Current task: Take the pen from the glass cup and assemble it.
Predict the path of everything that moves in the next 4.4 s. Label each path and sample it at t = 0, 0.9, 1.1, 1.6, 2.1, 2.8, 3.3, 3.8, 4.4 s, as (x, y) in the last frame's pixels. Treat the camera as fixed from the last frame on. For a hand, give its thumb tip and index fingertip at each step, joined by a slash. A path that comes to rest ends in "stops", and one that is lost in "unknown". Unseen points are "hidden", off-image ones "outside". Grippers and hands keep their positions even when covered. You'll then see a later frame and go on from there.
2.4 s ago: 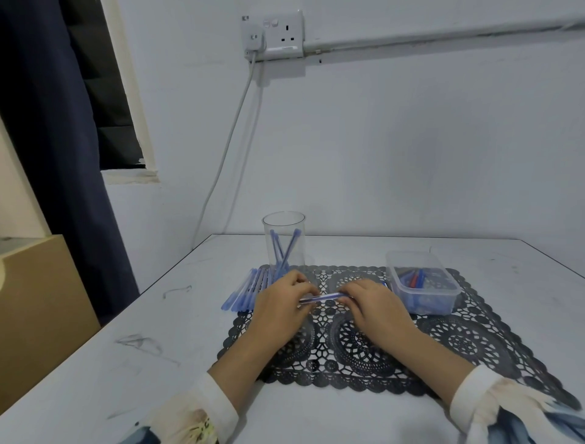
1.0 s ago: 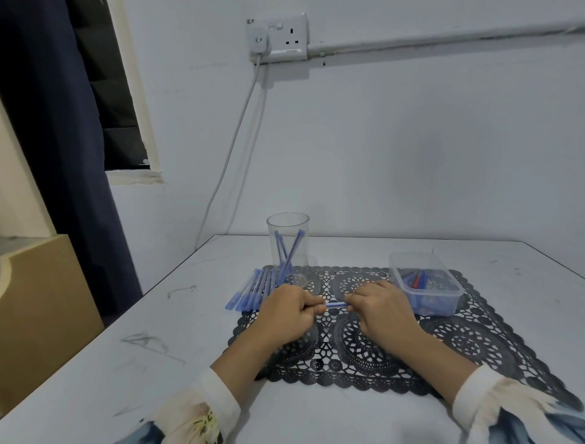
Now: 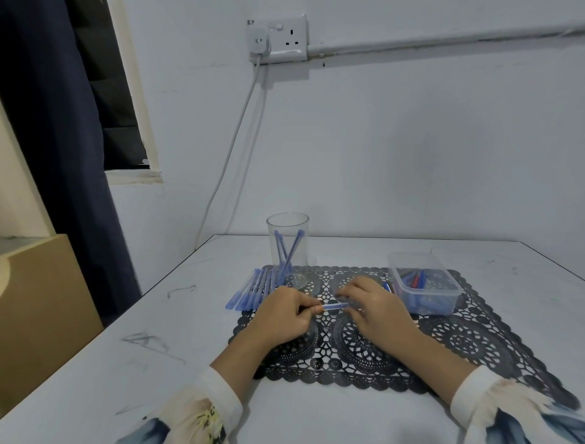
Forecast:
translucent blue pen: (327, 307) (326, 304) (325, 304) (326, 304) (323, 300) (322, 299) (323, 300) (322, 298) (316, 291)
left hand: (320, 306)/(325, 301) (321, 302)/(325, 299) (321, 302)/(325, 296) (321, 302)/(327, 295) (319, 298)/(323, 291) (317, 298)/(321, 290) (317, 300)/(323, 292) (317, 297)/(321, 290) (310, 290)/(312, 284)
right hand: (348, 314)/(338, 298) (342, 304)/(333, 297) (344, 304)/(332, 297) (345, 306)/(334, 294) (346, 303)/(334, 291) (349, 303)/(341, 299) (354, 303)/(338, 295) (347, 291)/(335, 279) (373, 305)/(347, 286)

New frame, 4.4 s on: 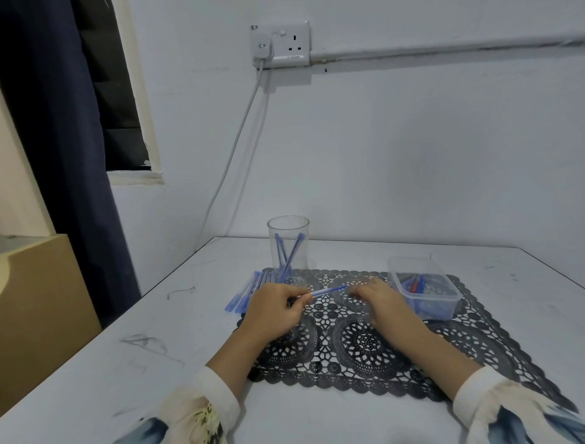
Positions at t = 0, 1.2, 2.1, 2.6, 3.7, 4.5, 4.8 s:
small blue pen tip: hidden (344, 314) hidden hidden (358, 317) stops
thin blue ink refill: (338, 287) (339, 288) (337, 295) (341, 296) (367, 295) (393, 324) hidden
right hand: (372, 309)/(346, 290) (354, 311)/(337, 302) (351, 301)/(337, 287) (348, 302)/(339, 290) (392, 300)/(382, 294) (382, 300)/(369, 296) (387, 283)/(375, 288)

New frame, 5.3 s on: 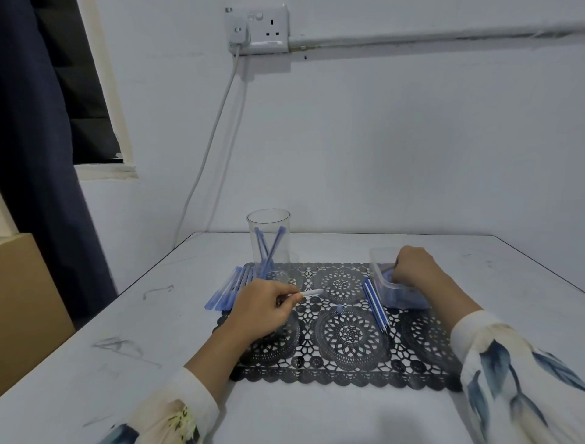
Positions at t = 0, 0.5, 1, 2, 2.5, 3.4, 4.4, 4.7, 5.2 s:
thin blue ink refill: hidden hidden hidden (321, 266) (335, 281) (330, 285) (336, 286) (328, 290) hidden
left hand: (301, 292)/(302, 285) (301, 292)/(302, 285) (300, 293)/(301, 285) (294, 291)/(298, 285) (294, 290)/(296, 283) (296, 290)/(298, 283) (300, 294)/(304, 287) (303, 294)/(308, 288) (309, 298)/(313, 291)
right hand: (392, 275)/(400, 272) (388, 274)/(397, 271) (386, 274)/(396, 270) (335, 281)/(329, 271) (361, 311)/(342, 288) (358, 301)/(340, 284) (340, 293)/(351, 286) (348, 309)/(333, 286) (346, 308)/(323, 287)

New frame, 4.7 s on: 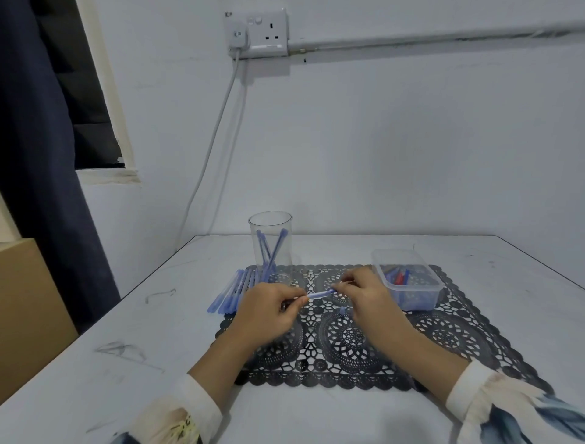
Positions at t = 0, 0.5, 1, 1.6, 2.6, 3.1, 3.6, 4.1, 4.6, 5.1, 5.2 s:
small blue pen tip: (343, 311) (343, 311) (343, 311) hidden (333, 294) (331, 298) (331, 294) hidden hidden hidden hidden
right hand: (350, 311)/(336, 288) (349, 310)/(325, 289) (340, 298)/(321, 282) (333, 305)/(330, 295) (334, 296)/(329, 289) (333, 298)/(325, 290) (331, 288)/(324, 284) (331, 293)/(329, 302) (331, 293)/(327, 295) (330, 290)/(332, 308) (331, 288)/(333, 310)

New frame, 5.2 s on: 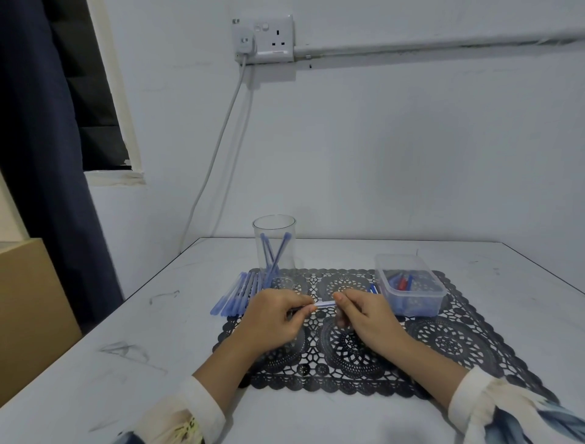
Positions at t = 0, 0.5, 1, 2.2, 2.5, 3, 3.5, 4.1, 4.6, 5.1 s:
translucent blue pen: (320, 304) (318, 300) (321, 299) (226, 254) (241, 279) (244, 277) (242, 277) (243, 277) (240, 278) hidden
left hand: (314, 306)/(319, 299) (316, 304)/(318, 293) (295, 303)/(317, 286) (225, 261)/(220, 255) (238, 286)/(241, 290) (247, 284)/(250, 288) (244, 284)/(247, 274) (250, 289)/(253, 273) (236, 300)/(247, 301) (232, 260)/(239, 255)
right hand: (334, 292)/(335, 314) (333, 295)/(332, 308) (335, 294)/(336, 307) (307, 337)/(308, 298) (307, 338)/(306, 298) (307, 337)/(306, 297) (307, 336)/(305, 298) (307, 336)/(305, 299) (308, 338)/(305, 300) (304, 335)/(305, 300)

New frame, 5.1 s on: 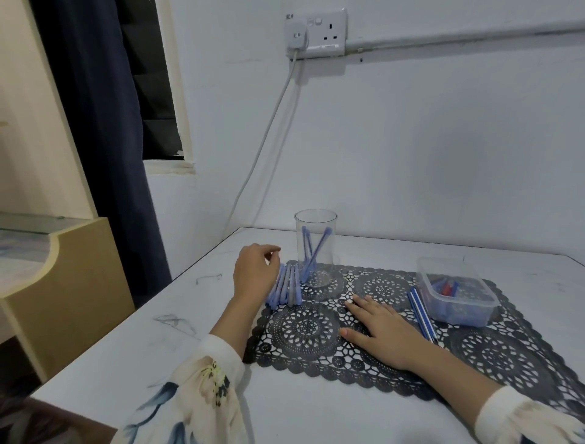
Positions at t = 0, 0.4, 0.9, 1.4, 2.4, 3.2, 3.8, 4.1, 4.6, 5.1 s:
translucent blue pen: (310, 248) (310, 248) (312, 245) (314, 241) (335, 240) (350, 303) (361, 303) (360, 303) stops
left hand: (273, 250)/(280, 246) (301, 214)/(302, 215) unknown
right hand: (341, 329)/(342, 296) (347, 331)/(342, 295) (346, 330)/(342, 295) (347, 330)/(342, 295) (345, 322)/(345, 299) (364, 310)/(363, 304) (379, 300)/(372, 294) (377, 297)/(370, 296) (373, 303)/(364, 295) (365, 306)/(358, 298)

